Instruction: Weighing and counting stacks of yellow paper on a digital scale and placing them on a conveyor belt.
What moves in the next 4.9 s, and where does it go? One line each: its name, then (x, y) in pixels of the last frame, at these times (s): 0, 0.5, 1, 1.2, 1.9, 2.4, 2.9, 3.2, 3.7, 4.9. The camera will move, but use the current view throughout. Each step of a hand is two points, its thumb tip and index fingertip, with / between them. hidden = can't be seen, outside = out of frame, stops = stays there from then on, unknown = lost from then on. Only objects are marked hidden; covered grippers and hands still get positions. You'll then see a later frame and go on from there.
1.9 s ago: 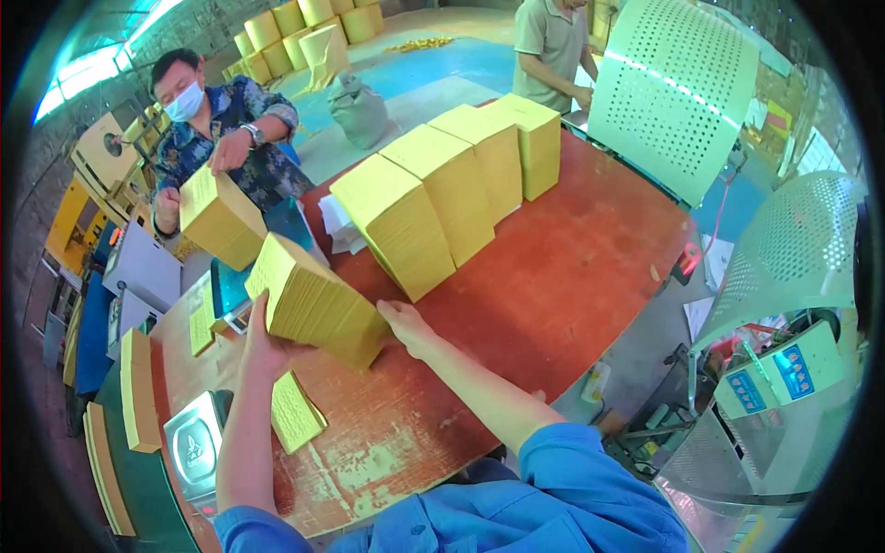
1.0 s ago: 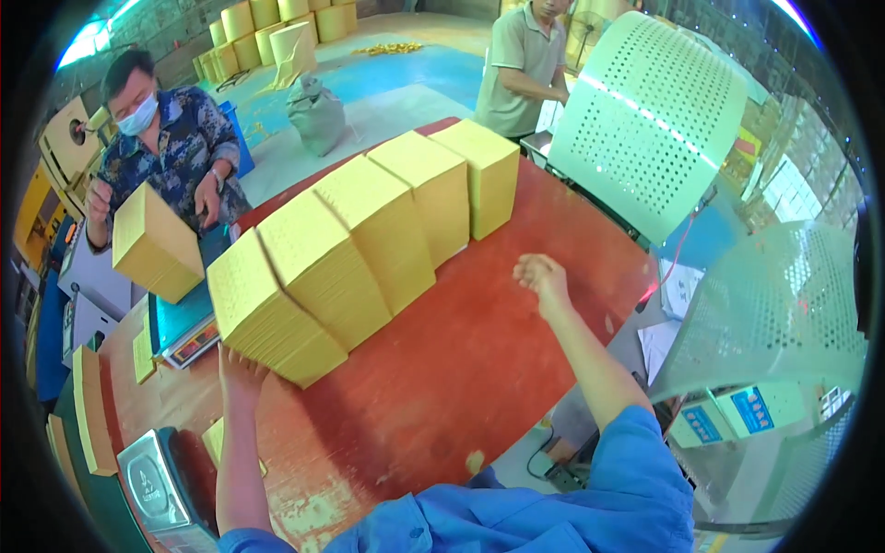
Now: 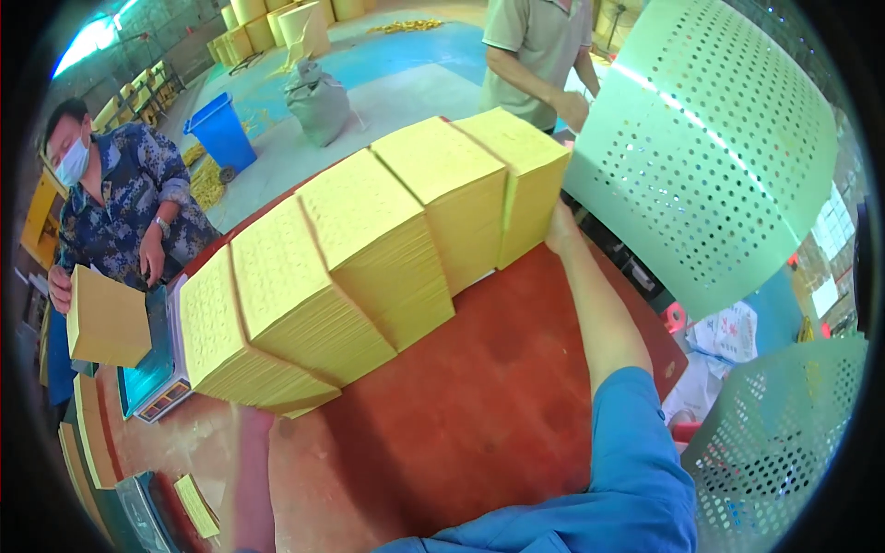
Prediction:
tall yellow paper stack: (235, 348) (244, 310) (268, 318) stops
row of four yellow paper stacks: (412, 232) (418, 211) (406, 231) stops
yellow paper block: hidden hidden hidden (107, 463) (107, 463) (107, 463) (107, 463) (111, 460) (165, 548) (130, 519)
left hand: (227, 374)/(238, 360) (241, 346)/(250, 336) (324, 546)/(295, 527) outside/(303, 552) outside unknown
right hand: (545, 182)/(526, 184) (571, 180)/(559, 173) (559, 268)/(557, 256) (520, 323)/(517, 313) outside outside outside outside outside unknown

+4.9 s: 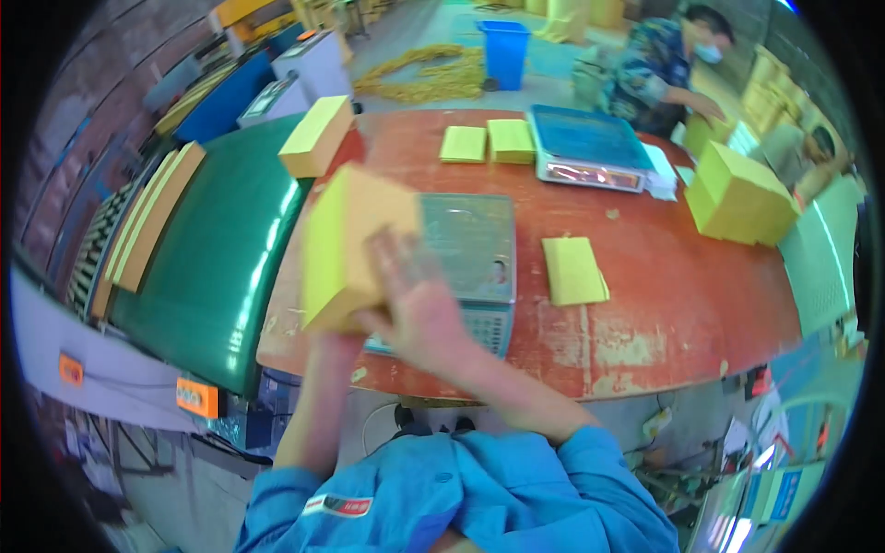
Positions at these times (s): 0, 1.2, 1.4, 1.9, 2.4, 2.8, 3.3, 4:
yellow paper block: (359, 249) (414, 242) stops
yellow paper block: (310, 147) (310, 147) (296, 165) (309, 173) (268, 310) (277, 334) (265, 362) (275, 390)
left hand: (322, 271)/(348, 245) (308, 138)/(289, 139) (291, 147)/(289, 158) (301, 169)/(306, 170) (276, 324)/(299, 305) (224, 354)/(214, 345) (248, 378)/(264, 362) (257, 401)/(272, 385)
right hand: (365, 314)/(380, 240) (357, 270)/(347, 237) (358, 262)/(356, 236) (371, 250)/(369, 223) (291, 303)/(289, 262) (287, 344)/(288, 307) (293, 379)/(294, 345) (346, 390)/(347, 385)

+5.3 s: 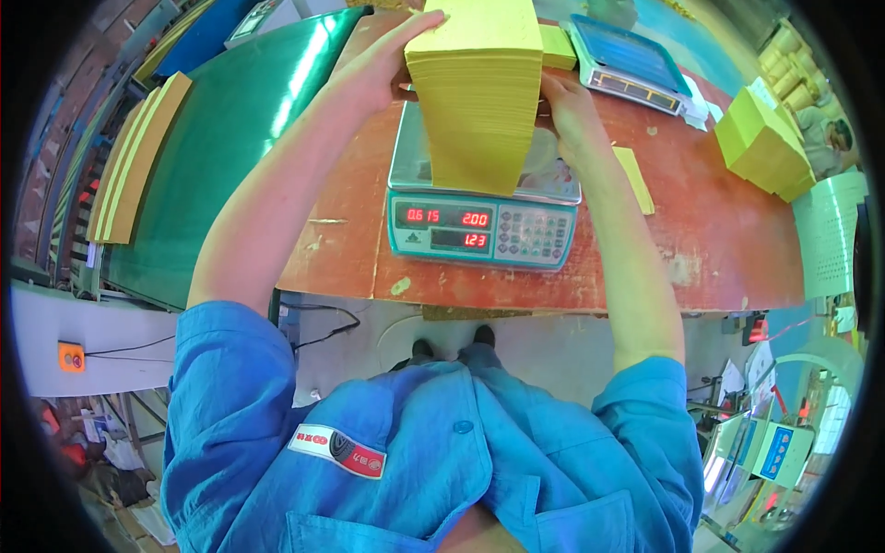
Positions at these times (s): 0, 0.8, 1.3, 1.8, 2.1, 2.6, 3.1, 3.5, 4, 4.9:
yellow paper block: (474, 62) (487, 72) (486, 44) stops
thin bunch of yellow sheets: (635, 180) (635, 180) (635, 180) (635, 180) (635, 180) (635, 180) (625, 176) (624, 171) (622, 180) (626, 210)
left hand: (445, 18)/(447, 35) (447, 47)/(464, 54) (293, 138)/(293, 129) (305, 276)/(292, 253) (305, 274)/(292, 251) (450, 297)/(462, 286) (614, 212)/(616, 198) (609, 200)/(609, 195) (607, 213)/(610, 204) (614, 244)/(620, 225)
right hand: (536, 73)/(521, 84) (550, 78)/(525, 79) (645, 142)/(639, 128) (665, 267)/(673, 254) (666, 266)/(673, 254) (662, 270)/(672, 256) (647, 276)/(656, 259) (645, 280)/(654, 263) (649, 281)/(656, 262) (635, 216)/(633, 222)

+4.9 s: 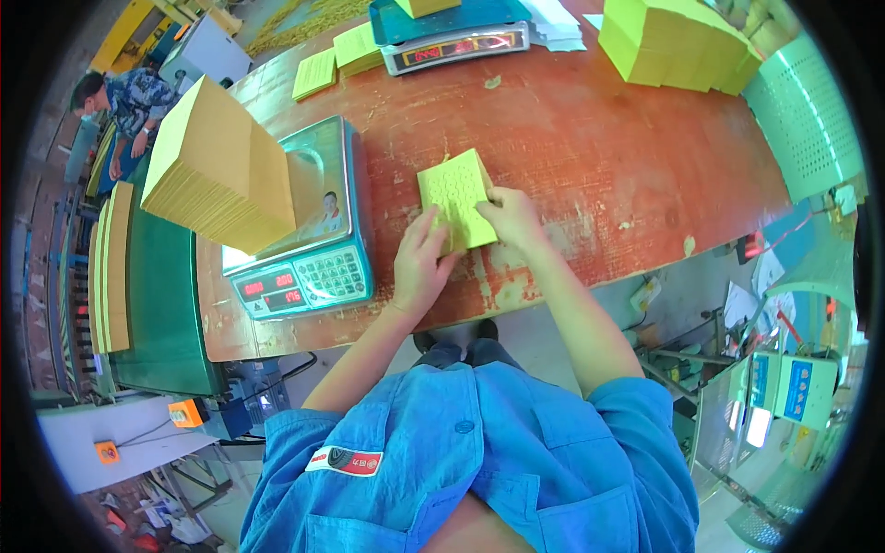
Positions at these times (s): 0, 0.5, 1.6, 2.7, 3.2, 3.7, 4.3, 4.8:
yellow paper block: (256, 200) (256, 200) (256, 200) (256, 200) (256, 200) (256, 200) (291, 211) (266, 249)
yellow paper block: (191, 155) (191, 155) (191, 155) (191, 155) (191, 155) (191, 155) (238, 141) (211, 183)
thin bunch of yellow sheets: (458, 200) (486, 257) (200, 102) (212, 112) hidden hidden hidden hidden
left hand: (449, 246)/(445, 224) (444, 266)/(452, 259) (156, 118)/(162, 132) (164, 208)/(167, 199) (247, 329)/(232, 315) (211, 296)/(215, 291) (202, 129)/(231, 133) (188, 158)/(232, 164)
right hand: (473, 202)/(483, 206) (520, 266)/(513, 251) (197, 90)/(211, 74) (294, 63)/(308, 39) (571, 194)/(581, 176) (574, 182)/(582, 167) (316, 143)/(321, 131) (353, 257)/(349, 255)

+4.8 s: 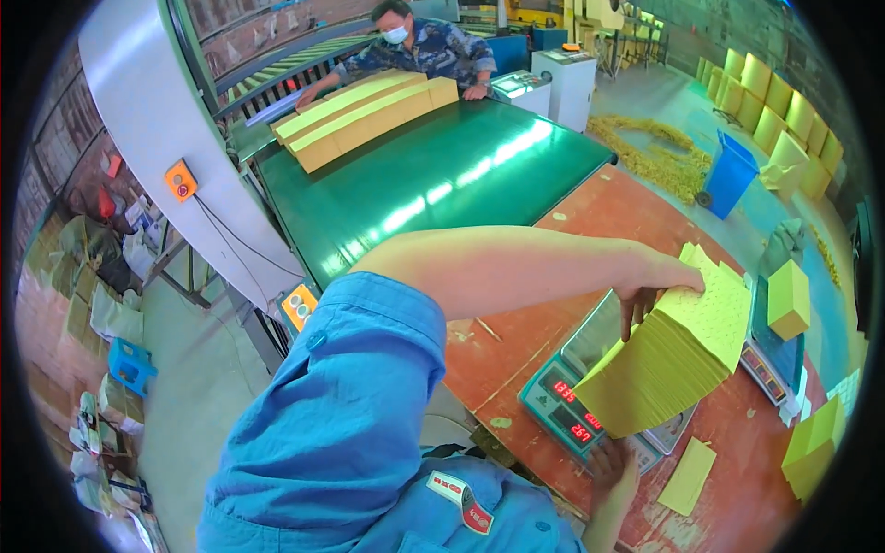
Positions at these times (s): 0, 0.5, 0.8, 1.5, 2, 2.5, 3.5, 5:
yellow paper block: (625, 393) (645, 428) (746, 477) (761, 532) hidden hidden hidden hidden
yellow paper block: (689, 332) (689, 348) (774, 411) hidden hidden hidden hidden hidden
left hand: (702, 292)/(682, 319) (710, 305)/(701, 319) (799, 407)/(790, 408) unknown
right hand: (637, 452)/(623, 439) (661, 462)/(649, 442) (732, 512)/(729, 493) unknown

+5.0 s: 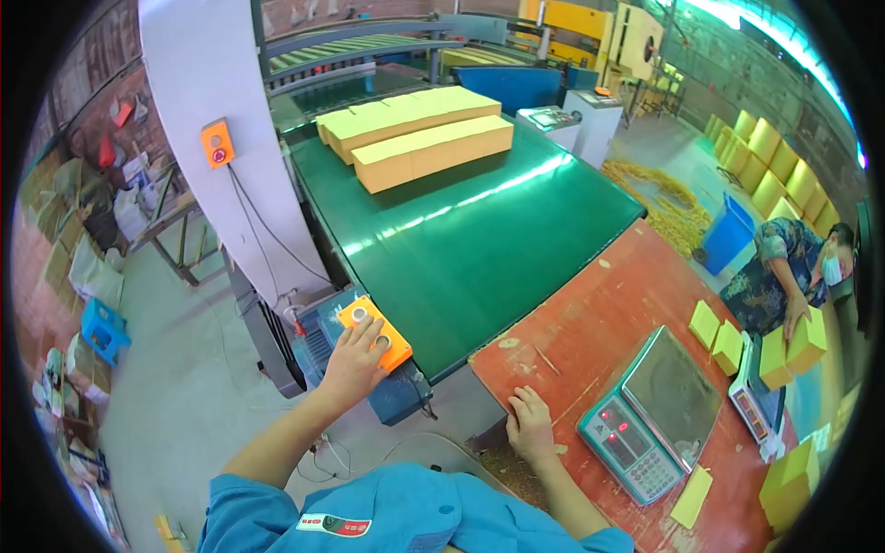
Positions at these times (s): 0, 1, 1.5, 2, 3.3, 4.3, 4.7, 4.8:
left hand: (384, 374)/(386, 345) (383, 373)/(388, 344) (381, 372)/(387, 342) (381, 371)/(387, 342) (377, 370)/(385, 342) (368, 367)/(378, 341) stops

